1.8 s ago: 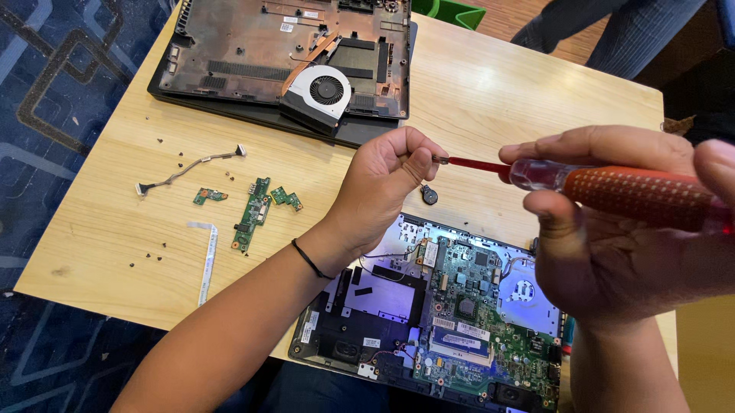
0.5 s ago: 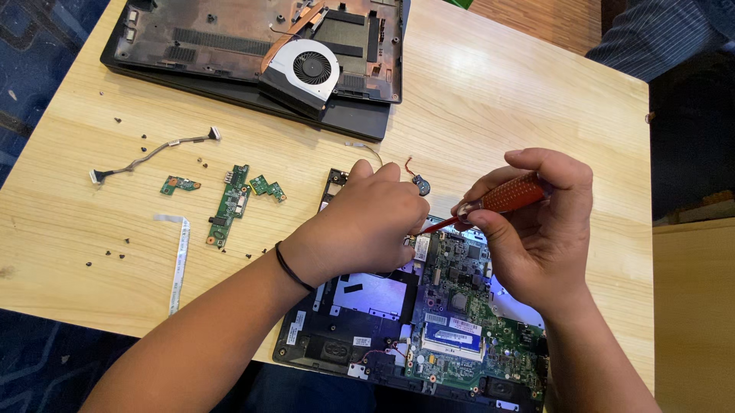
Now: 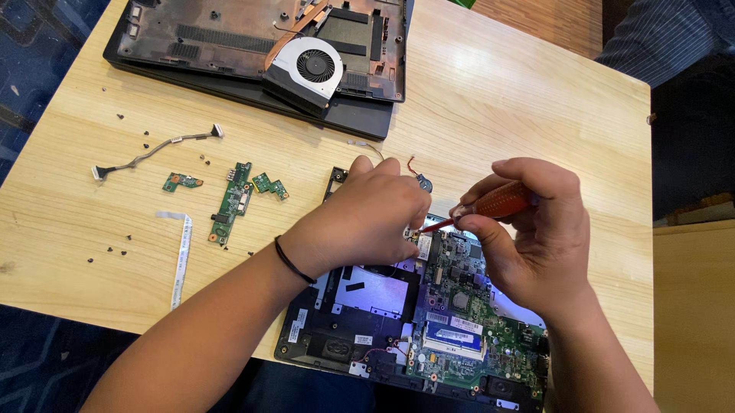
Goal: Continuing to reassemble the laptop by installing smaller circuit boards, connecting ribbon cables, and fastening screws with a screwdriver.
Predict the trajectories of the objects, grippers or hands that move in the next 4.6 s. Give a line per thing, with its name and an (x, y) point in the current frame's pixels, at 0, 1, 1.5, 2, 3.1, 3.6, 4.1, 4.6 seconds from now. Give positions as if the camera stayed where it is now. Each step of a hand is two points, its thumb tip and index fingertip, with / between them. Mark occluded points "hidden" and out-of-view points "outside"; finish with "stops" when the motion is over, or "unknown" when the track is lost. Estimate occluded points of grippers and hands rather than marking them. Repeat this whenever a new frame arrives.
red-handled screwdriver: (482, 208) (458, 217) (455, 219) (452, 215) (470, 232) (457, 222) (471, 216) (570, 150)
left hand: (416, 257)/(413, 231) (459, 239)/(463, 206) (466, 238)/(463, 208) (448, 220)/(456, 209) (455, 236)/(460, 220) (444, 229)/(447, 220) (460, 235)/(466, 217) (375, 93)/(391, 82)
right hand: (463, 222)/(505, 172) (479, 215)/(447, 204) (477, 207)/(453, 216) (457, 212)/(442, 194) (492, 218)/(455, 236) (446, 224)/(469, 215) (472, 217)/(484, 216) (591, 140)/(614, 108)

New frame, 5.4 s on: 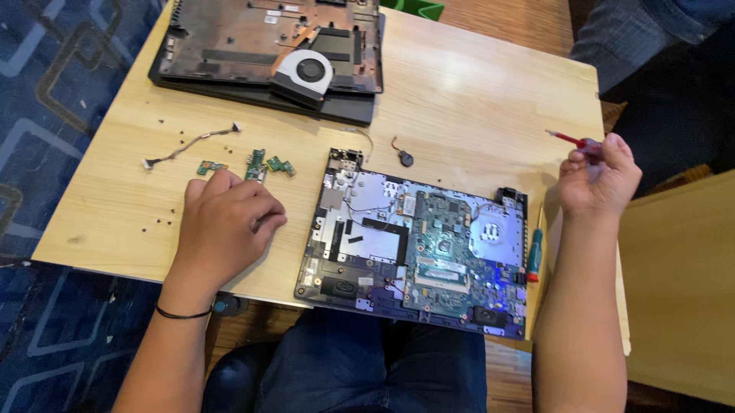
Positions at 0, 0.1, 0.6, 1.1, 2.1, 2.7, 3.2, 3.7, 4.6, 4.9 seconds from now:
red-handled screwdriver: (588, 146) (590, 146) (606, 253) (535, 402) (522, 385) (525, 375) (530, 357) (554, 335) (530, 315) (524, 306)
tiny dark screw: hidden hidden hidden hidden (410, 360) (420, 345) (429, 330) (464, 324) hidden hidden
left hand: (282, 218)/(277, 218) (280, 214)/(275, 218) (326, 278)/(329, 274) (409, 353)/(400, 351) (413, 343)/(399, 352) (420, 332)/(406, 337) (428, 323)/(422, 324) (430, 335)/(442, 323) (460, 325)/(473, 308) (527, 343)/(524, 309)
right hand: (603, 138)/(611, 141) (605, 139)/(613, 143) (646, 241)/(679, 228) outside/(627, 409) (539, 402)/(603, 380) (543, 382)/(608, 369) (549, 360)/(608, 352) (553, 321)/(616, 309) (526, 325)/(548, 288) (509, 315)/(562, 298)

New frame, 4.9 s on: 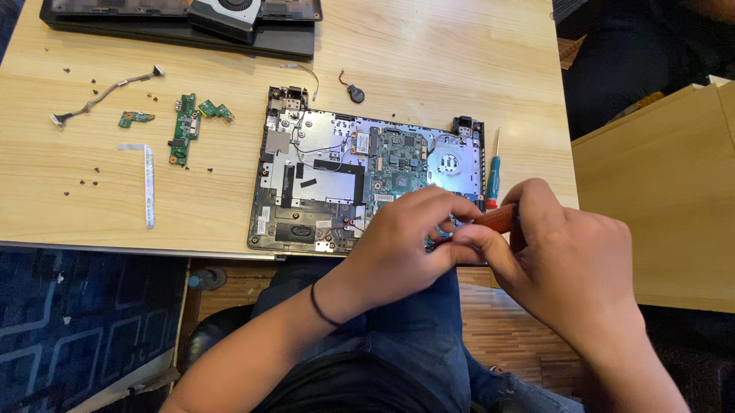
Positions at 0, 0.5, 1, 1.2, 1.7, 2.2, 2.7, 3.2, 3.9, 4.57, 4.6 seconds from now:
red-handled screwdriver: (480, 224) (472, 241) (460, 235) (457, 236) hidden hidden hidden (461, 237) (465, 237) (469, 237) (472, 241)
left hand: (480, 254)/(476, 222) (466, 249)/(475, 233) (469, 249)/(462, 233) (462, 248)/(463, 237) (447, 238)/(464, 221) (446, 231)/(446, 231) (464, 238)/(456, 210) (467, 242)/(465, 229) (469, 251)/(462, 242) (470, 246)/(463, 242) (473, 248)/(465, 239)
right hand: (465, 234)/(515, 211) (490, 242)/(469, 216) (504, 244)/(476, 221) (487, 241)/(500, 231) (467, 226)/(488, 218) (442, 213)/(466, 206) (456, 221)/(456, 210) (491, 240)/(476, 225) (477, 242)/(473, 232) (531, 258)/(476, 235) (515, 249)/(480, 226)

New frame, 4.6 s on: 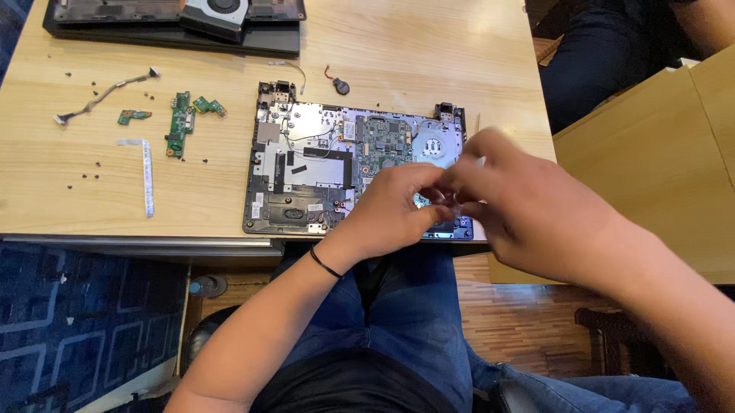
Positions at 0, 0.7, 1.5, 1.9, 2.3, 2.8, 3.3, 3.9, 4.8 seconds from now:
red-handled screwdriver: (450, 204) (449, 201) (538, 181) (504, 200) (514, 223) (485, 258) (471, 254) (470, 248) (478, 240)
left hand: (454, 214)/(445, 205) (406, 214)/(421, 202) (382, 217)/(385, 219) (378, 216)/(385, 219) (377, 230)/(378, 228) (357, 223)/(364, 225) (354, 220)/(363, 221) (361, 218)/(367, 221) (365, 224)/(376, 211)
right hand: (490, 209)/(457, 190) (509, 216)/(452, 206) (557, 182)/(570, 170) (525, 201)/(536, 189) (545, 229)/(578, 193) (503, 280)/(560, 256) (489, 273)/(543, 254) (486, 263)/(534, 241) (471, 241)/(571, 225)

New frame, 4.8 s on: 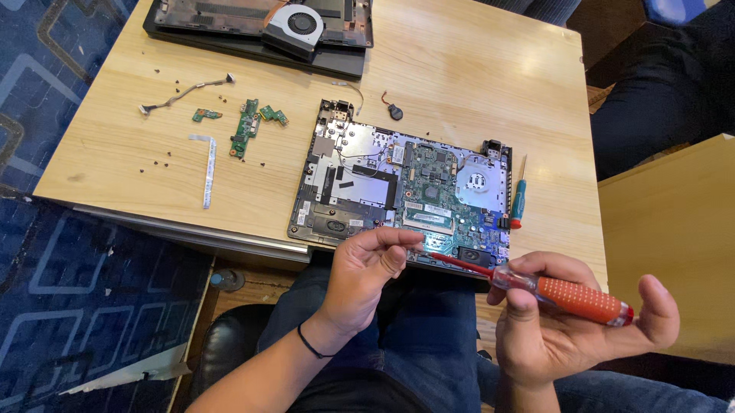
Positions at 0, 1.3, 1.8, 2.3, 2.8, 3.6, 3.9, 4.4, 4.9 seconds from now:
red-handled screwdriver: (528, 285) (521, 274) (512, 249) (479, 238) (465, 229) (472, 230) (471, 230) (455, 226) (446, 214)
left hand: (406, 248)/(417, 237) (415, 250)/(415, 250) (403, 263)/(406, 256) (384, 256)/(405, 240) (388, 257)/(404, 241) (394, 254)/(410, 242) (394, 253)/(411, 243) (416, 244)/(421, 221) (438, 225)/(446, 214)
right hand: (520, 284)/(631, 287) (512, 272)/(614, 267) (500, 247)/(578, 226) (466, 241)/(521, 209) (449, 233)/(489, 199) (457, 234)/(502, 201) (455, 233)/(500, 197) (450, 226)/(469, 217) (505, 227)/(449, 220)

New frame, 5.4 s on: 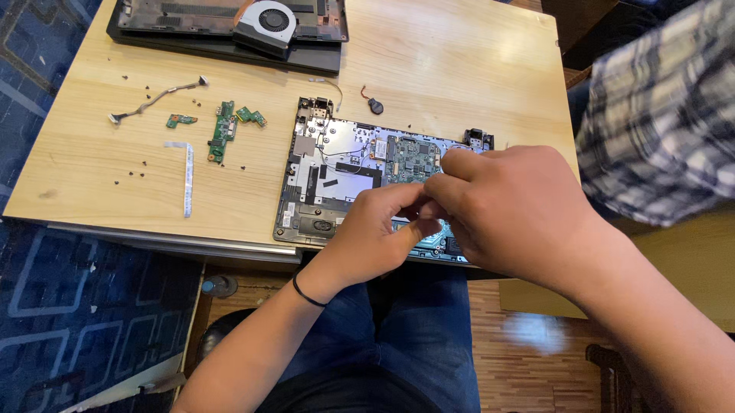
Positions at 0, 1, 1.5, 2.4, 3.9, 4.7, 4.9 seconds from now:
red-handled screwdriver: hidden hidden hidden (504, 212) (435, 209) (420, 204) (419, 197)
tiny dark screw: hidden hidden hidden (414, 225) (378, 228) hidden hidden
left hand: (434, 221)/(431, 224) (438, 224)/(420, 204) (439, 231)/(430, 214) (407, 233)/(410, 225) (362, 246)/(375, 245) (393, 223)/(391, 206) (418, 213)/(412, 203)
right hand: (449, 204)/(452, 204) (425, 205)/(444, 193) (434, 226)/(434, 211) (520, 210)/(533, 193) (436, 210)/(468, 171) (406, 213)/(435, 178) (404, 208)/(429, 174)

